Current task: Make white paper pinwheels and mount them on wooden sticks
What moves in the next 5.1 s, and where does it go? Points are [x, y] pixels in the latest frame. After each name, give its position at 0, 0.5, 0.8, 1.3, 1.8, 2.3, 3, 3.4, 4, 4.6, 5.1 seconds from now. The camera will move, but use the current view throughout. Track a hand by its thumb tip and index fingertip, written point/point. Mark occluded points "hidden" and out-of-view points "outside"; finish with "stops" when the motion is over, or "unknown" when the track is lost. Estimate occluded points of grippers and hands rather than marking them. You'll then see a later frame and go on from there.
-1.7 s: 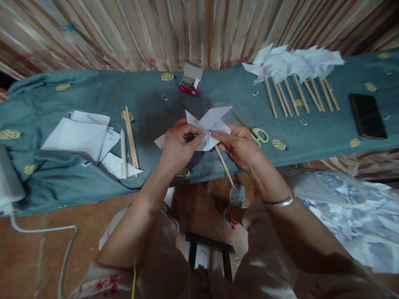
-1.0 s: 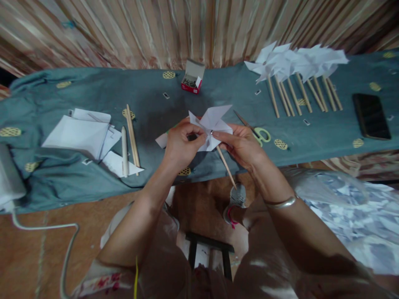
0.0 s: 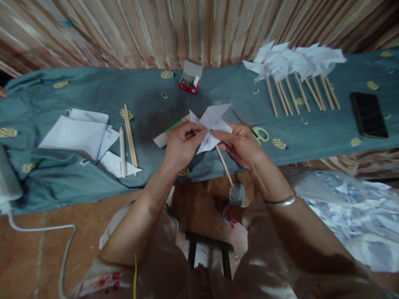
white paper pinwheel: [211, 130] [212, 129] [211, 128] [210, 128] [210, 129] [208, 128] [200, 120] [200, 121] [204, 123] [203, 120] [201, 118]
wooden stick: [223, 161] [225, 161] [224, 161] [222, 161] [223, 163] [225, 163] [223, 158] [225, 157] [222, 158] [219, 162] [211, 156]
left hand: [207, 133]/[204, 135] [208, 131]/[205, 134] [207, 130]/[205, 133] [207, 131]/[205, 133] [207, 132]/[205, 134] [205, 132]/[203, 133] [204, 122]/[178, 104] [203, 124]/[189, 112] [205, 126]/[191, 117] [205, 128]/[192, 118] [204, 129]/[195, 121]
right hand: [210, 135]/[213, 133] [211, 133]/[214, 130] [211, 133]/[214, 131] [211, 133]/[214, 132] [208, 131]/[211, 131] [206, 131]/[207, 131] [201, 120]/[201, 123] [202, 122]/[202, 120] [202, 125]/[201, 124] [202, 120]/[202, 123] [201, 122]/[202, 124]

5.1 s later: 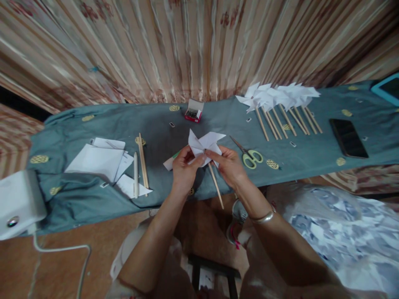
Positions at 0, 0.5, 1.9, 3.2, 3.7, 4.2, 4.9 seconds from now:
white paper pinwheel: [205, 148] [208, 143] [221, 130] [222, 133] [214, 147] [211, 151] [209, 149]
wooden stick: [214, 180] [215, 175] [213, 166] [208, 158] [213, 158] stops
metal thumbtack: hidden hidden [222, 130] [222, 134] [214, 150] [212, 151] [209, 151]
left hand: [208, 156]/[200, 149] [211, 158]/[202, 148] [221, 158]/[217, 161] [214, 156]/[212, 155] [216, 154]/[204, 141] [213, 154]/[202, 141] [212, 153]/[200, 142]
right hand: [206, 152]/[206, 152] [207, 145]/[210, 144] [221, 133]/[222, 131] [222, 135]/[222, 134] [215, 151]/[214, 149] [212, 154]/[211, 150] [215, 147]/[221, 145]

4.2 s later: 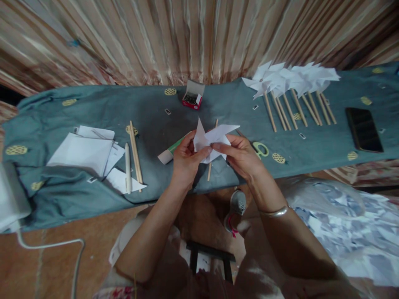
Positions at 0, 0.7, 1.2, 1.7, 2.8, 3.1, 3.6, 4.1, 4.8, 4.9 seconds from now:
white paper pinwheel: [212, 143] [210, 141] [211, 141] [212, 142] [214, 146] [217, 149] [220, 148] [219, 151] [215, 150] [214, 151]
left hand: [214, 147]/[202, 132] [212, 146]/[199, 132] [214, 147]/[201, 132] [216, 149]/[203, 133] [215, 153]/[204, 137] [219, 157]/[206, 138] [214, 155]/[213, 149] [214, 154]/[212, 157] stops
right hand: [212, 147]/[212, 142] [217, 139]/[223, 137] [215, 146]/[214, 145] [214, 146]/[217, 149] [228, 141]/[226, 134] [215, 153]/[219, 152] [219, 151]/[220, 149] [218, 159]/[222, 155] [215, 156]/[217, 151] [215, 155]/[217, 152]

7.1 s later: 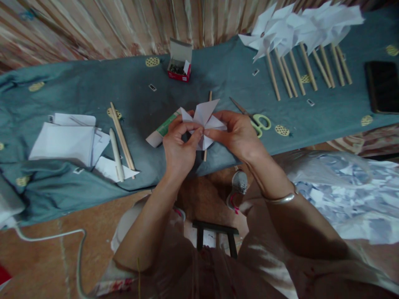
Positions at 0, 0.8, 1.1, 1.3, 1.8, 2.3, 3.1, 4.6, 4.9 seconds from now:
white paper pinwheel: [203, 125] [205, 123] [205, 124] [206, 124] [202, 125] [187, 118] [191, 119] stops
left hand: [201, 130]/[202, 132] [212, 129]/[206, 125] [210, 128]/[205, 126] [210, 128]/[205, 126] [204, 128]/[199, 126] [191, 122]/[185, 124] [194, 123]/[190, 122] [195, 123]/[191, 122] [198, 124]/[193, 122]
right hand: [202, 132]/[205, 126] [206, 127]/[211, 125] [205, 130]/[210, 126] [205, 130]/[208, 126] [217, 117]/[219, 119] [237, 127]/[232, 129] [220, 131]/[215, 136] [232, 132]/[226, 135] [226, 132]/[222, 132]

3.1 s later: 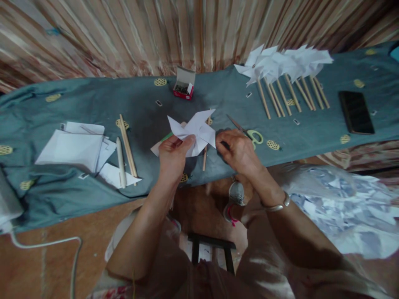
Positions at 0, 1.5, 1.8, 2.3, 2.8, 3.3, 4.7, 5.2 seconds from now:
white paper pinwheel: [193, 133] [195, 133] [196, 134] [199, 135] [204, 138] [207, 138] stops
left hand: [196, 137]/[192, 135] [197, 136]/[193, 135] [199, 137]/[195, 135] [201, 139]/[198, 137] [211, 140]/[206, 138] [212, 141]/[208, 140] stops
right hand: [219, 143]/[214, 148] [229, 145]/[224, 147] [223, 144]/[220, 145] [225, 142]/[223, 145] [213, 144]/[210, 145] [213, 146]/[212, 144] stops

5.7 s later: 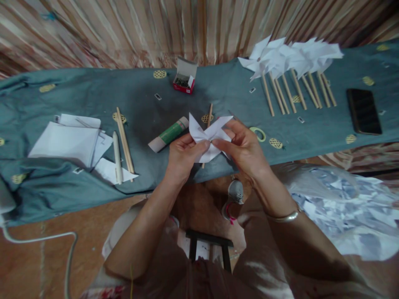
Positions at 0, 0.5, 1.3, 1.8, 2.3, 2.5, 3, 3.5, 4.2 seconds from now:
white paper pinwheel: [210, 138] [211, 137] [209, 139] [209, 137] [209, 136] [209, 136] [224, 129] [229, 140] [230, 154]
wooden stick: [207, 136] [207, 136] [207, 136] [207, 136] [207, 136] [207, 136] [207, 136] [208, 136] [204, 167]
metal thumbtack: [211, 141] [211, 140] [208, 139] [209, 138] [209, 139] [209, 140] [224, 130] [230, 140] [233, 154]
left hand: [213, 142]/[209, 137] [215, 141]/[208, 137] [213, 140]/[207, 139] [212, 140]/[207, 136] [213, 142]/[207, 136] [212, 141]/[207, 136] [199, 131]/[204, 134] [205, 143]/[206, 138] [206, 180]/[202, 177]
right hand: [211, 143]/[214, 125] [210, 141]/[217, 126] [209, 141]/[217, 126] [208, 140]/[215, 126] [207, 140]/[215, 127] [207, 141]/[214, 128] [222, 133]/[229, 125] [231, 144]/[235, 132] [235, 160]/[235, 143]

